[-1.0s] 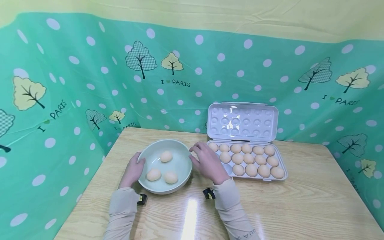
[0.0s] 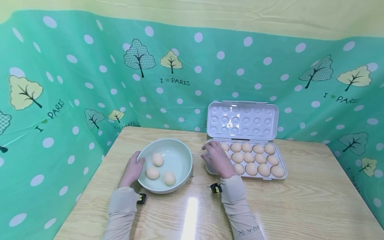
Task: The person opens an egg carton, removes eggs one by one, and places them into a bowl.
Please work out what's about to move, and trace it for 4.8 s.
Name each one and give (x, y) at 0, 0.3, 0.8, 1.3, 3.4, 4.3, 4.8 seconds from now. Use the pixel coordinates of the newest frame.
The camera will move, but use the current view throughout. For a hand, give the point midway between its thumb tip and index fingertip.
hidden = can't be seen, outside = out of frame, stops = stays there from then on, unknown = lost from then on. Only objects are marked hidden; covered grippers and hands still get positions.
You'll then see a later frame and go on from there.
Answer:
right hand: (200, 153) (202, 154) (203, 153) (204, 151) (210, 146) (212, 145) (211, 143)

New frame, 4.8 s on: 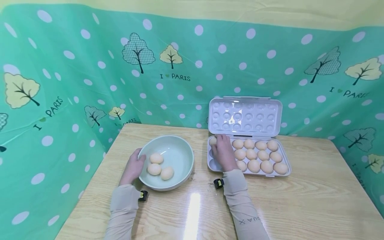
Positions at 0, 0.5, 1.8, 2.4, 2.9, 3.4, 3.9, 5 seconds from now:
light brown egg: (213, 141) (212, 137) (189, 142) (185, 149) (183, 152) (181, 156) (180, 159) (181, 163)
right hand: (212, 140) (210, 137) (187, 143) (181, 151) (180, 154) (178, 157) stops

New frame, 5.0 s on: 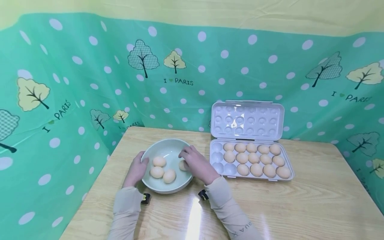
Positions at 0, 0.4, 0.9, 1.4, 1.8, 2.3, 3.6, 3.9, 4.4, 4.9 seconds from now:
right hand: (180, 160) (182, 159) (191, 154) (202, 150) (209, 149) (213, 148) (219, 151) (220, 149) (223, 147) (224, 146)

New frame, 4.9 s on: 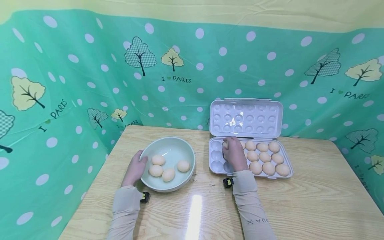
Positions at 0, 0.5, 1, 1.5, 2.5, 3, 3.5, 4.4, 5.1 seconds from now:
light brown egg: (226, 145) (226, 144) (226, 140) (223, 138) (213, 140) (205, 143) (199, 145) (191, 151) (187, 156)
right hand: (222, 145) (222, 143) (222, 140) (219, 137) (208, 139) (201, 142) (195, 145) (185, 151) (181, 157)

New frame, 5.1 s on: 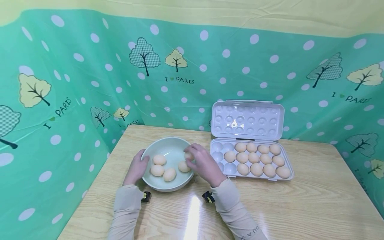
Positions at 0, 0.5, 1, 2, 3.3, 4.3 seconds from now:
light brown egg: (189, 156) (188, 159) (186, 161) hidden (182, 164) (182, 161)
right hand: (183, 157) (182, 159) (182, 160) (181, 162) (179, 164) (196, 158)

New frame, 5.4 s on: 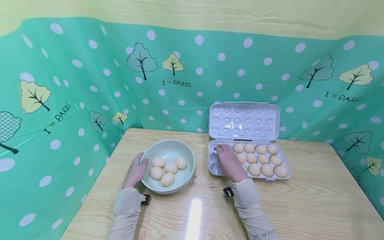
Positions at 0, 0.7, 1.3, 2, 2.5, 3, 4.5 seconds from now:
right hand: (215, 152) (220, 151) stops

